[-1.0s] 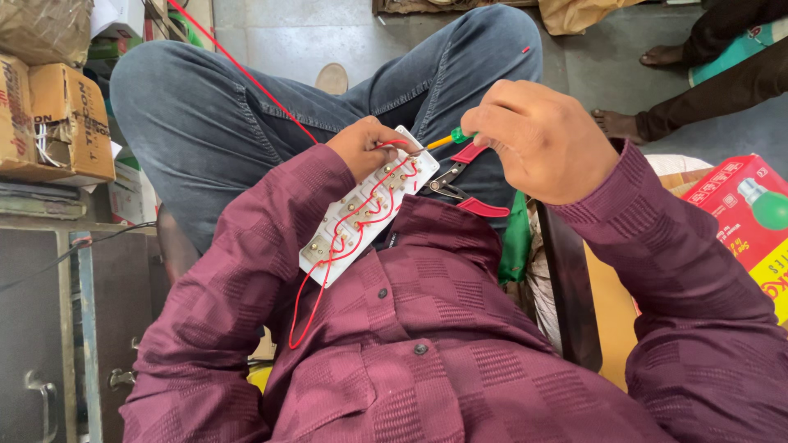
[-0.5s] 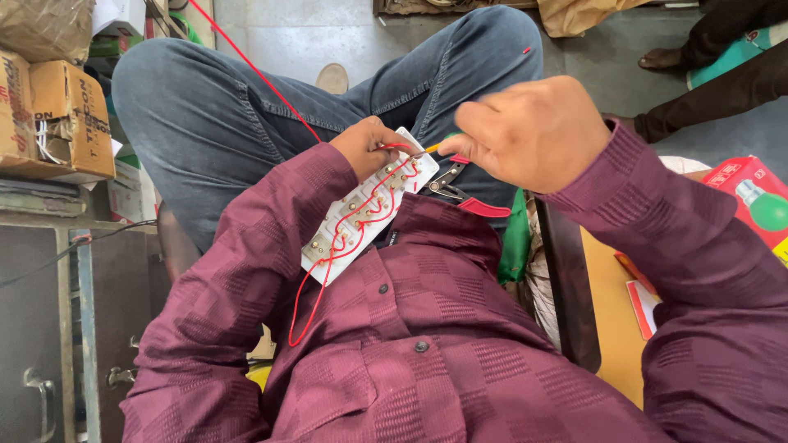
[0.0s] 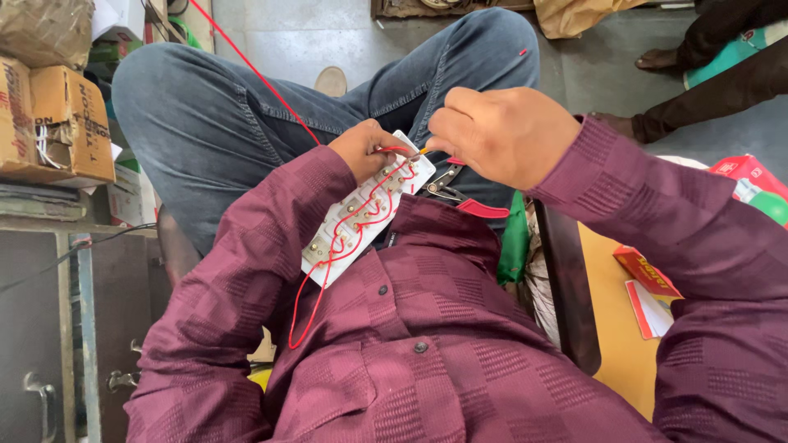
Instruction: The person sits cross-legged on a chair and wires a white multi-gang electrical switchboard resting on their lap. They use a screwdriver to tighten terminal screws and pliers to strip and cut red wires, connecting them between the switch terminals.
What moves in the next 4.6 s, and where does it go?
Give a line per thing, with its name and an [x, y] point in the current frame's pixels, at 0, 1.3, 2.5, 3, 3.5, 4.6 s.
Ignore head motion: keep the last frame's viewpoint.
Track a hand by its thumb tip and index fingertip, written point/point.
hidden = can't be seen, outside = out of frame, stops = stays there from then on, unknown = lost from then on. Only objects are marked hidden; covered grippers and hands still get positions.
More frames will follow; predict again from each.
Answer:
white switchboard with red wiring: [367, 209] [366, 216] [396, 154] [399, 135] outside outside
green and yellow screwdriver: [428, 149] [438, 154] [498, 198] [487, 186] [476, 32] outside
long red wire: [256, 74] [257, 80] [150, 180] [138, 167] outside outside
left hand: [398, 161]/[421, 153] [393, 157]/[408, 141] [334, 221]/[320, 184] [298, 192]/[307, 171] [181, 13]/outside [209, 120]/[249, 120]
right hand: [445, 153]/[446, 137] [446, 150]/[463, 147] [485, 118]/[471, 115] [482, 98]/[466, 92] outside outside

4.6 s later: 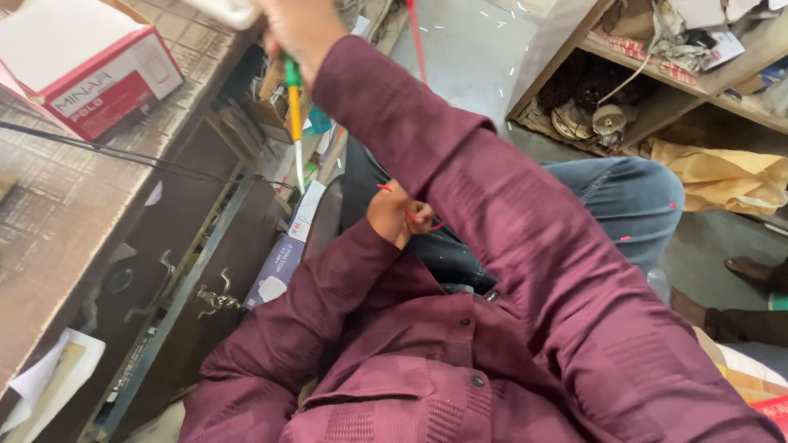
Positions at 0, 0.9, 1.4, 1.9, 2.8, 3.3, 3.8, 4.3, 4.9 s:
white switchboard without wiring: hidden hidden hidden hidden [559, 276] [528, 247] [515, 256] [546, 282] [546, 282]
green and yellow screwdriver: [293, 92] [626, 317] [654, 338] [667, 339] [687, 356] [696, 361] [682, 360] [633, 350] [659, 338]
long red wire: [416, 43] [644, 161] [681, 190] [728, 219] [694, 261] [704, 263] [677, 261] [647, 228] [525, 195]
right hand: outside [603, 253]/[594, 247] [633, 272]/[621, 265] [678, 270]/[669, 267] [698, 301]/[684, 300] [707, 307]/[691, 305] [685, 303]/[675, 296] [608, 285]/[606, 279] [718, 310]/[691, 287]

